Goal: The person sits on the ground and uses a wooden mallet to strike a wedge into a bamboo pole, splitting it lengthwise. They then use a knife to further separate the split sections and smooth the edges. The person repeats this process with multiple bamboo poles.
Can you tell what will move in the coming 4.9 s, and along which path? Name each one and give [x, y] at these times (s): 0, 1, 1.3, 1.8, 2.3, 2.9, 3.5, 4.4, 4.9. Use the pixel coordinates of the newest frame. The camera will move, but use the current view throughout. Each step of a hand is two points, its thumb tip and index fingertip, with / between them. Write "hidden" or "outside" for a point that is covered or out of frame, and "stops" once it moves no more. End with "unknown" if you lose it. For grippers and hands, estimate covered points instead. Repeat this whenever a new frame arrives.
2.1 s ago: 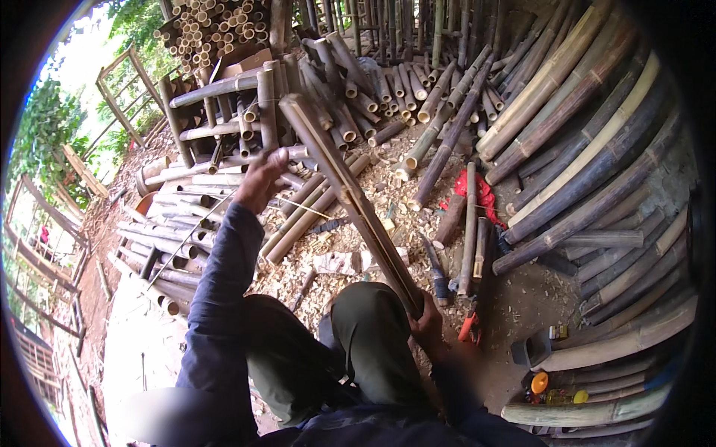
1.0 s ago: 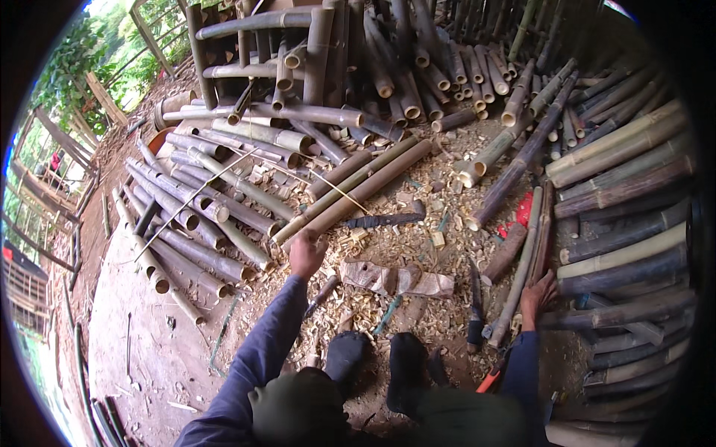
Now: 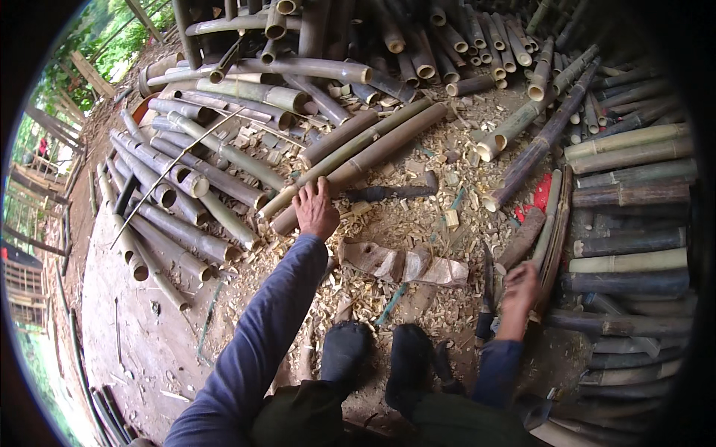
light brown bamboo pole: [360, 165] [526, 244] [479, 266] [399, 271] [401, 273] [395, 275] [385, 269] [395, 276] [395, 276]
notched wooden block: [403, 265] [399, 263] [407, 268] [407, 268] [416, 270] [402, 254] [393, 248] [405, 252] [405, 252]
wooden club mallet: [521, 238] [521, 238] [521, 238] [521, 238] [521, 238] [521, 238] [521, 238] [526, 240] [551, 243]
wooden-handled chisel: [309, 288] [309, 288] hidden hidden hidden hidden hidden [336, 219] [367, 196]
long dark wrapped machete: [388, 192] [388, 192] [388, 192] [376, 191] [351, 181] stops
left hand: [334, 204]/[325, 181] [446, 249]/[424, 216] [364, 153]/[346, 141] [363, 202]/[355, 181] [374, 277]/[378, 240] [340, 263]/[349, 226] [340, 255]/[349, 223] [321, 190]/[332, 193] [357, 159]/[378, 160]
right hand: [528, 259]/[525, 260] [511, 262]/[509, 262] [462, 298]/[456, 294] [378, 334]/[395, 328] [381, 308]/[410, 289] [382, 301]/[407, 279] [381, 298]/[401, 282] [498, 248]/[512, 250] [545, 260]/[536, 242]

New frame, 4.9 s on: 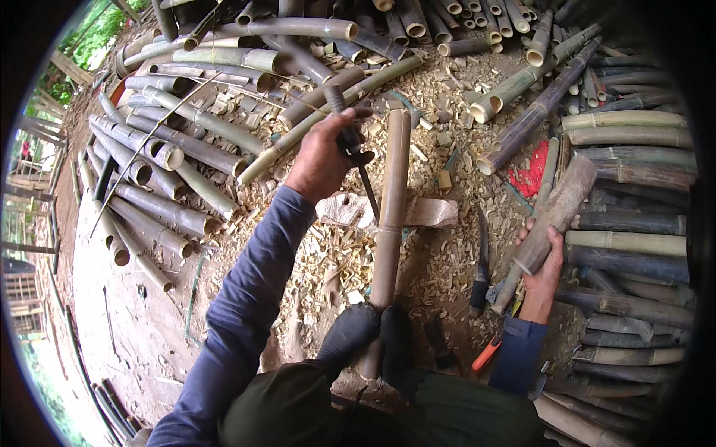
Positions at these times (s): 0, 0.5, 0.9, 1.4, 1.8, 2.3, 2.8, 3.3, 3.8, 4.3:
wooden club mallet: [556, 212] [520, 209] [514, 206] [506, 202] [549, 170] outside outside [442, 45] [602, 207] [590, 240]
wooden-handled chisel: [352, 151] [420, 165] [423, 173] [420, 175] [407, 177] [391, 171] [399, 170] [396, 171] [407, 165] [444, 195]
left hand: [342, 111]/[365, 113] [460, 163]/[450, 164] [458, 176]/[460, 175] [455, 175]/[455, 177] [436, 174]/[433, 177] [415, 161]/[414, 173] [416, 165]/[419, 168] [420, 173]/[420, 174] [440, 158]/[433, 163] [490, 197]/[477, 199]
right hand: [549, 230]/[538, 210] [528, 253]/[536, 204] [510, 276]/[545, 198] [507, 270]/[545, 192] [552, 236]/[585, 158] [527, 81]/outside [521, 85]/[516, 22] [501, 129]/[503, 64] [584, 227]/[566, 200] [579, 252]/[554, 230]

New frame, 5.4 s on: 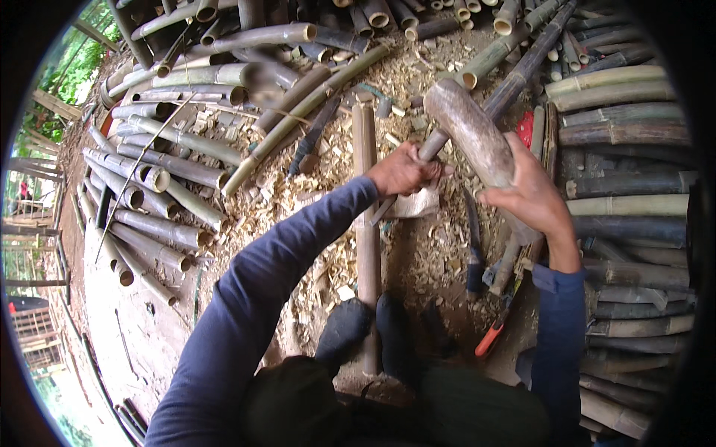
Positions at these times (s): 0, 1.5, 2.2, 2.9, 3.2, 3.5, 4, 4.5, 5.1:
wooden club mallet: [479, 143] [549, 205] [585, 246] [493, 239] [552, 226] [566, 229] [511, 228] [507, 198] [89, 66]
wooden-handled chisel: [411, 173] [406, 237] [412, 211] [404, 208] [412, 226] [405, 181] [284, 176] [303, 153] [349, 138]
left hand: [445, 169]/[441, 176] [414, 266]/[423, 251] [433, 238]/[436, 220] [424, 233]/[432, 206] [425, 250]/[425, 242] [435, 192]/[441, 174] [274, 143]/[288, 143] [320, 122]/[322, 125] [380, 112]/[378, 115]
right hand: [490, 181]/[507, 129] [537, 237]/[543, 205] [525, 286]/[564, 245] [465, 288]/[514, 245] [506, 272]/[550, 231] [535, 260]/[571, 230] [512, 247]/[514, 226] [517, 231]/[534, 188] [413, 73]/outside

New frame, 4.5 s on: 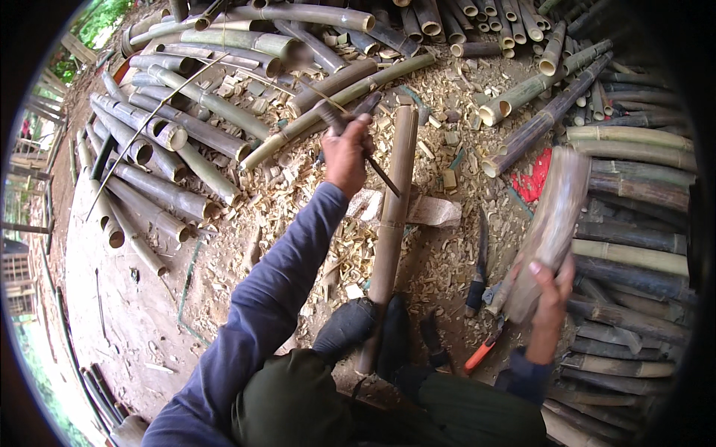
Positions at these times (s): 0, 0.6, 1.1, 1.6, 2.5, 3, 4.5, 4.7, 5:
light brown bamboo pole: [392, 229] [392, 229] [392, 229] [392, 229] [393, 237] [393, 246] [390, 231] stops
wooden club mallet: [548, 232] [627, 47] [488, 111] [510, 194] [510, 194] [510, 194] [510, 194] [488, 175] [471, 168]
wooden-handled chisel: [356, 145] [406, 142] [386, 140] [349, 164] [284, 235] [284, 235] [285, 209] [289, 204] [263, 212]
thin bamboo strip: hidden hidden hidden hidden [428, 176] [451, 177] hidden hidden hidden
left hand: [365, 117]/[365, 119] [427, 122]/[423, 124] [400, 117]/[396, 123] [331, 125]/[335, 136] [379, 235]/[371, 232] [413, 247]/[402, 274] [296, 210]/[282, 198] [296, 207]/[282, 197] [270, 183]/[263, 175]
right hand: [538, 259]/[553, 223] [490, 102]/[498, 18] [469, 154]/[486, 103] [408, 150]/[416, 150] [436, 139]/[422, 151] [462, 141]/[452, 161] [457, 243]/[460, 240] [480, 205]/[498, 184] [462, 194]/[480, 170]

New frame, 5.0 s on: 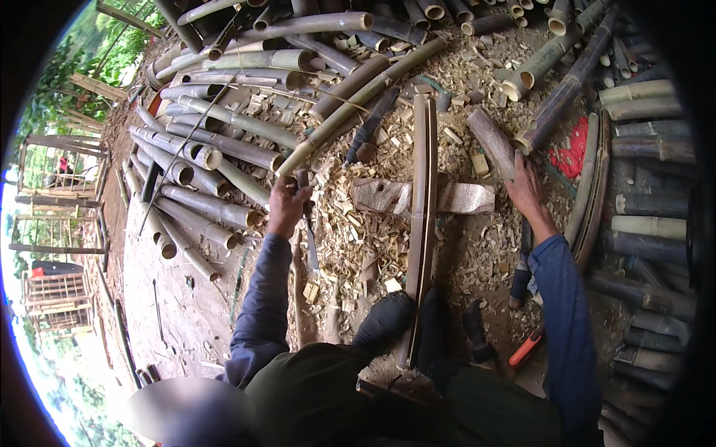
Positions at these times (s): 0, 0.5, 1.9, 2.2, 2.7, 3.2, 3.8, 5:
wooden club mallet: [496, 148] [540, 152] [423, 122] [480, 61] [538, 188] [557, 153] stops
wooden-handled chisel: [307, 215] [359, 187] [416, 182] [417, 181] [390, 226] [316, 205] stops
curved broad-bladed knife: [477, 335] [477, 335] [477, 335] [477, 335] [477, 335] [477, 335] [470, 272] [450, 227]
left hand: [308, 187]/[300, 180] [335, 146]/[353, 147] [449, 176]/[447, 179] [451, 178]/[450, 179] [407, 224]/[408, 213] [372, 224]/[365, 210] [427, 255]/[423, 243] [426, 258]/[417, 248]
right hand: [503, 178]/[518, 151] [560, 176]/[531, 167] [472, 179]/[451, 84] [495, 165]/[512, 66] [520, 198]/[531, 183] [476, 328]/[495, 307] [470, 267]/[459, 259] [451, 213]/[438, 207]

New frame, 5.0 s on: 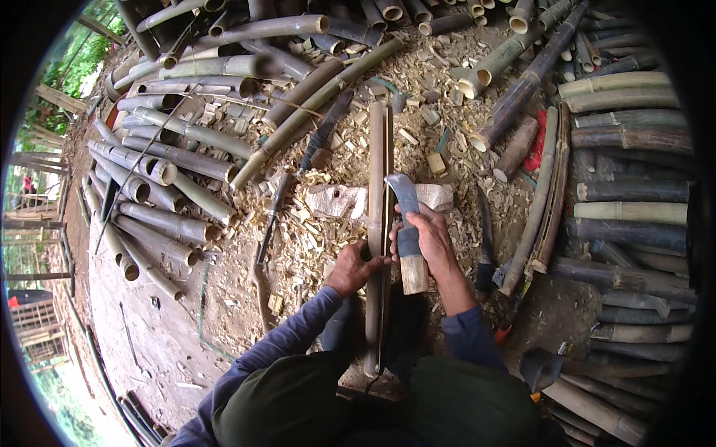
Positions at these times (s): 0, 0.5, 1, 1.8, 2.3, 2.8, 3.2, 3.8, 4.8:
curved broad-bladed knife: [408, 229] [406, 175] [418, 264] [395, 267] [399, 263] [402, 244] [396, 186] [408, 257] [402, 265]
right hand: [408, 215]/[395, 209] [411, 154]/[400, 154] [409, 276]/[411, 270] [393, 293]/[403, 253] [387, 270]/[401, 242] [389, 249]/[402, 223] [386, 192]/[398, 173] [400, 261]/[397, 248] [391, 266]/[395, 262]

